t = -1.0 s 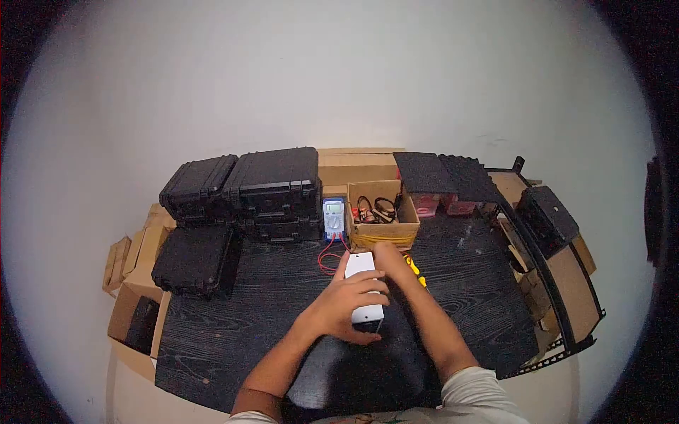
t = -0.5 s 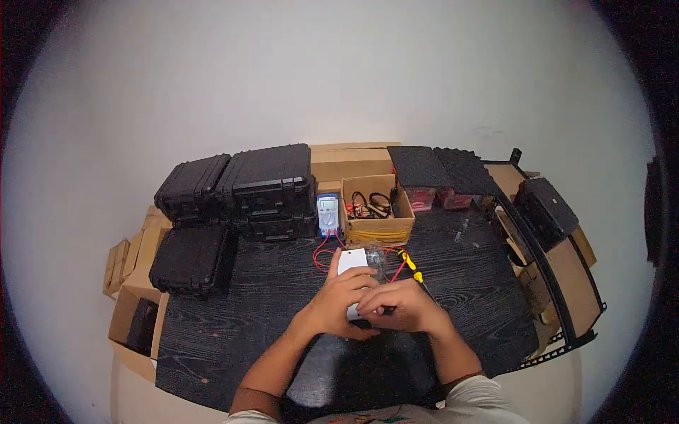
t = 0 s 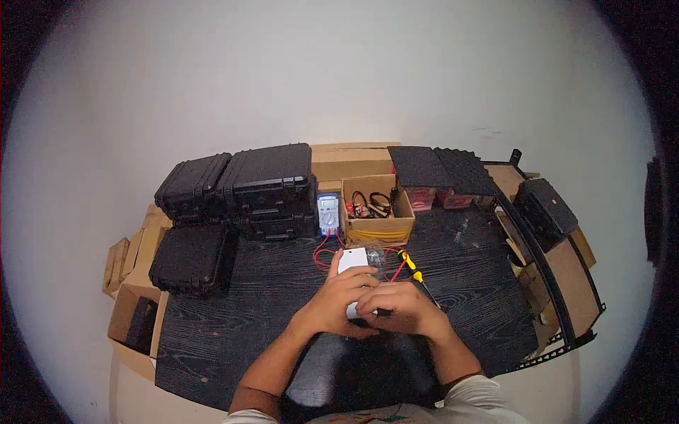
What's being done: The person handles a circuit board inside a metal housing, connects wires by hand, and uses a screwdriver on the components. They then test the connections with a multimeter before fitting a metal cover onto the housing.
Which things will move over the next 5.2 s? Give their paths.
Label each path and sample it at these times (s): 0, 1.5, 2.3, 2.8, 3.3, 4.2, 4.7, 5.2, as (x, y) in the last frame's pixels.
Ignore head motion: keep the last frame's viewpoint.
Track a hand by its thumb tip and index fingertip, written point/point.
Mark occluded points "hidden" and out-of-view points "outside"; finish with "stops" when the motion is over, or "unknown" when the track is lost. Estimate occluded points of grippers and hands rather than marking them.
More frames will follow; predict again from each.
right hand: (367, 317)/(363, 312) (364, 321)/(362, 311) (360, 322)/(361, 312) (360, 323)/(360, 313) (361, 322)/(358, 312) (363, 261)/(361, 253) (349, 261)/(351, 257) (350, 256)/(353, 253)

